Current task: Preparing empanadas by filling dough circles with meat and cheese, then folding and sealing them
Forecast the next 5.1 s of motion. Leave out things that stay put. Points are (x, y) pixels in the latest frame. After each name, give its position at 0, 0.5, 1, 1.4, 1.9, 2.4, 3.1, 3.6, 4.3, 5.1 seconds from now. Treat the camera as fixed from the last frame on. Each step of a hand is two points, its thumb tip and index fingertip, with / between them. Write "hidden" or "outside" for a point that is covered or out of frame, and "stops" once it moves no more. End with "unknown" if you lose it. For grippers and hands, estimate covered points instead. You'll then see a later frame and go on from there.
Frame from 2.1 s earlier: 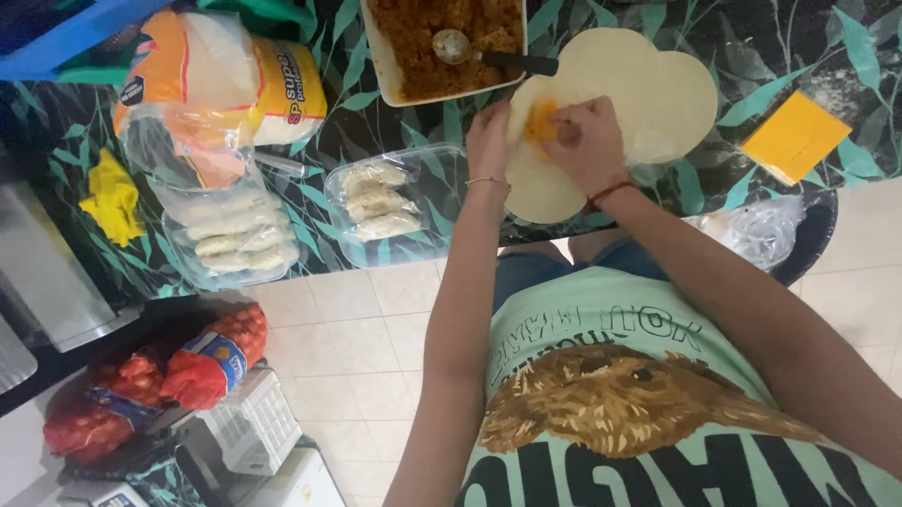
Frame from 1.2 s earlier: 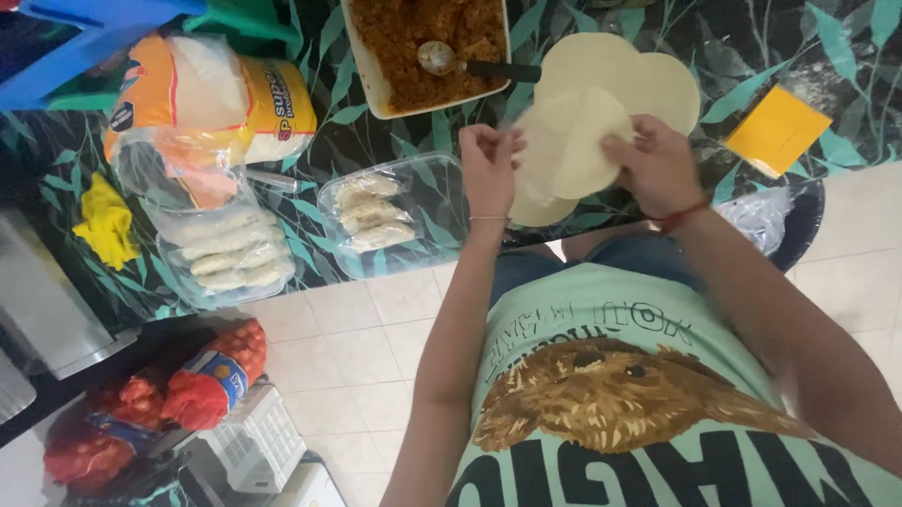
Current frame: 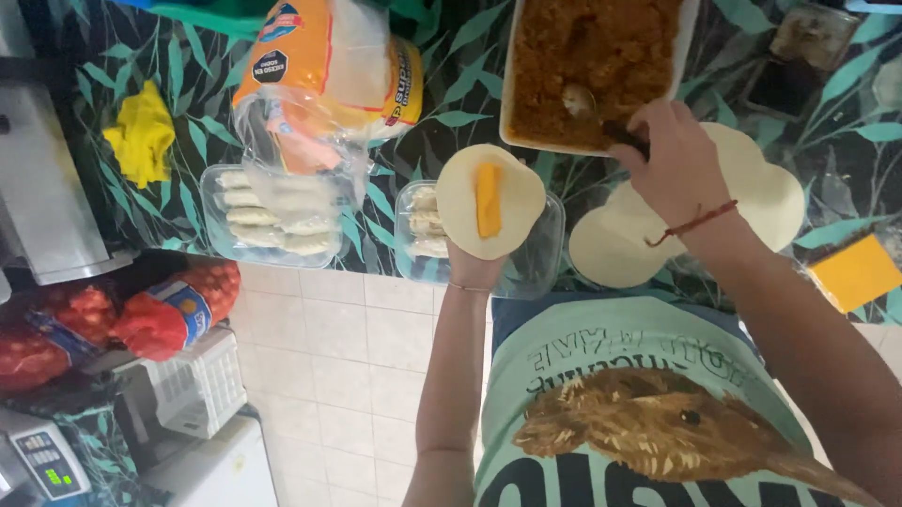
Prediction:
dough circle for empanada: (490, 200) (466, 168) (475, 160) (457, 159) (520, 140) (541, 137) (547, 130) (545, 138) (532, 163) (670, 171)
folded strip of orange cheese: (488, 200) (462, 166) (474, 158) (455, 157) (516, 160) (517, 134) (520, 134) (524, 120) (515, 130) (665, 126)
metal spoon with black handle: (609, 127) (611, 123) (613, 119) (614, 115) (570, 141) (590, 171) (604, 171) (615, 170) (602, 144) (658, 164)
spoonful of meat filling: hidden hidden hidden (561, 92) (518, 131) (536, 137) (544, 127) (538, 141) (529, 164) (667, 172)
left hand: (482, 174)/(533, 152) (457, 136)/(500, 114) (450, 131)/(493, 107) (438, 138)/(480, 112) (476, 126)/(517, 96) (489, 122)/(530, 101) (504, 118)/(549, 95) (489, 109)/(531, 89) (515, 143)/(547, 120) (661, 164)/(706, 159)
right hand: (616, 145)/(638, 128) (613, 120)/(592, 80) (581, 130)/(588, 135) (617, 125)/(606, 110) (585, 163)/(574, 140) (614, 191)/(603, 169) (623, 196)/(611, 158) (642, 206)/(633, 177) (608, 156)/(619, 142) (804, 207)/(750, 120)

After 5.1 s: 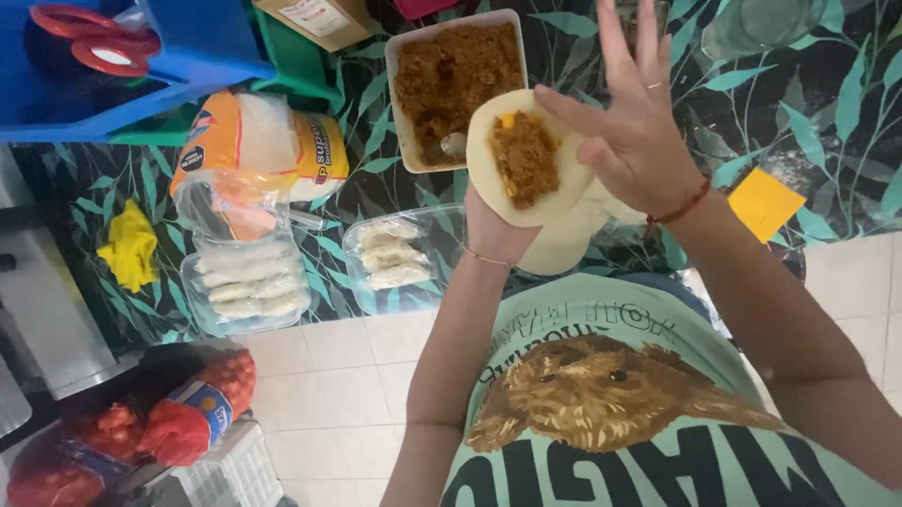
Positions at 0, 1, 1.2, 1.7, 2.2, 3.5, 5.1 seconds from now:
dough circle for empanada: (527, 158) (550, 219) (559, 211) (567, 213) (572, 204) (561, 201) (558, 203)
spoonful of meat filling: (526, 159) (541, 227) hidden hidden hidden hidden hidden
left hand: (513, 153)/(555, 140) (568, 184)/(599, 208) (553, 202)/(570, 187) (568, 231)/(548, 179) (511, 206)/(517, 191) (515, 187)/(518, 182) (552, 165)/(562, 143)
right hand: (594, 152)/(541, 100) (556, 212)/(561, 206) (570, 191)/(580, 176) (586, 200)/(572, 177) (598, 192)/(589, 169) (561, 224)/(570, 177) (548, 224)/(557, 184)

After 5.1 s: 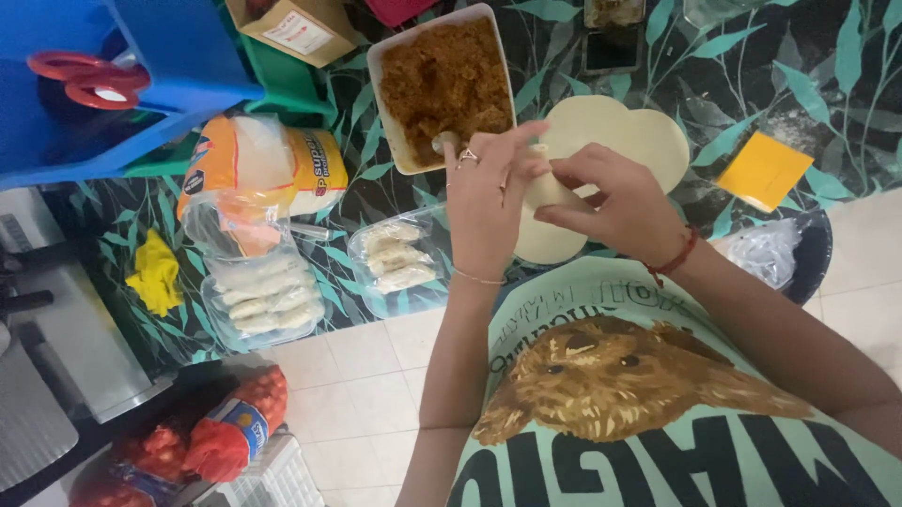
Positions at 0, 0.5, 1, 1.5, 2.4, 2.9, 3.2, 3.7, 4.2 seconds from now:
dough circle for empanada: (547, 190) (554, 153) (572, 166) (539, 144) (602, 144) (606, 146) (592, 156) (588, 165) (585, 168)
left hand: (534, 153)/(543, 129) (553, 154)/(538, 122) (562, 179)/(555, 145) (523, 162)/(524, 139) (540, 188)/(529, 169) (532, 188)/(524, 177) (539, 172)/(522, 163) stops
right hand: (541, 212)/(546, 171) (554, 180)/(561, 139) outside/(694, 18) (634, 221)/(591, 133) (615, 146)/(628, 129) (602, 160)/(627, 132) (588, 171)/(607, 144) (582, 183)/(597, 146) (579, 187)/(590, 153)

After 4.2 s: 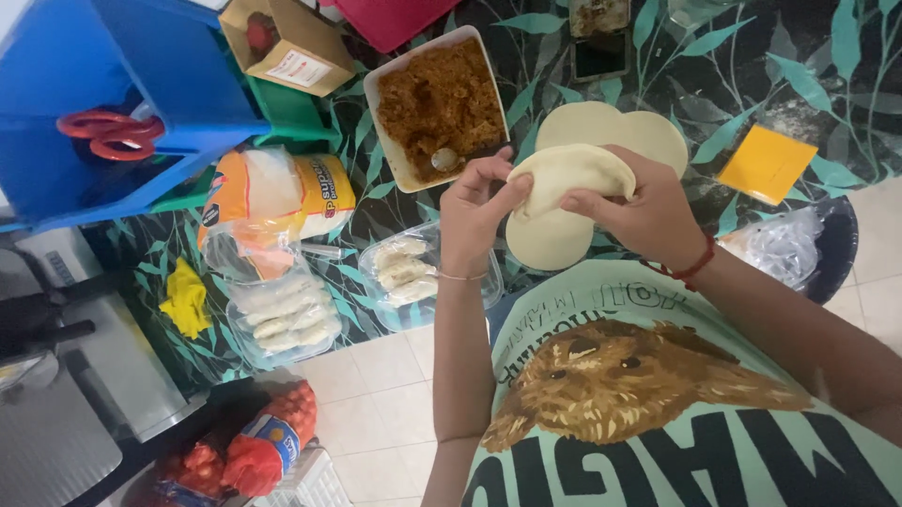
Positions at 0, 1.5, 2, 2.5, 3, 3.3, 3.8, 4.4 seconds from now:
dough circle for empanada: (571, 175) (581, 163) (573, 170) (574, 178) (569, 196) (567, 201) (569, 205) (573, 219)
left hand: (529, 183)/(515, 177) (558, 172)/(539, 165) (551, 160)/(538, 159) (557, 167)/(546, 160) (560, 183)/(546, 176) (539, 183)/(530, 182) (550, 179)/(540, 178) (547, 191)/(543, 187)
right hand: (567, 193)/(574, 159) (577, 186)/(593, 118) (582, 193)/(578, 156) (576, 189)/(566, 160) (565, 203)/(556, 182) (565, 203)/(561, 194) (573, 207)/(564, 195) (568, 212)/(561, 208)

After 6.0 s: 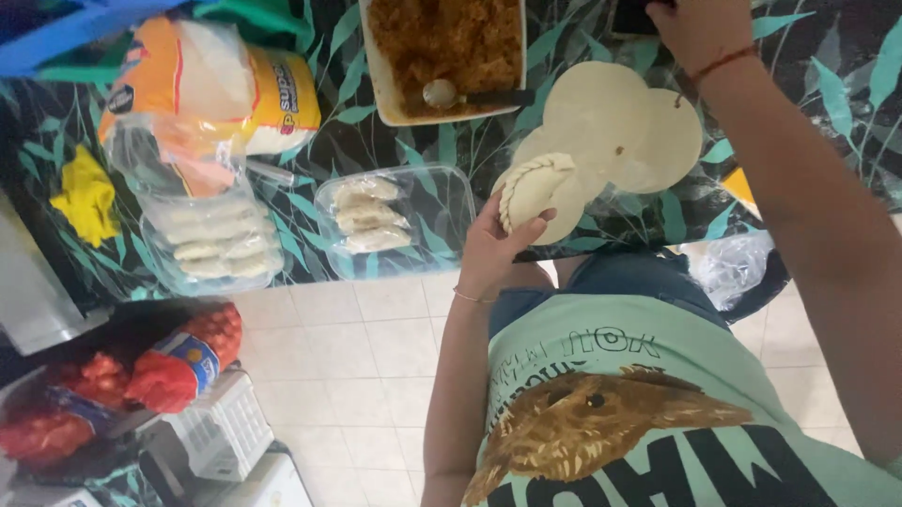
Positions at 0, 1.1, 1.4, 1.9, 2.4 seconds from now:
dough circle for empanada: (534, 190) (538, 190) (571, 233) (744, 175) (694, 168)
left hand: (542, 221)/(529, 178) (541, 217)/(516, 173) (583, 253)/(562, 216) (561, 200)/(562, 183) (533, 191)/(525, 198)

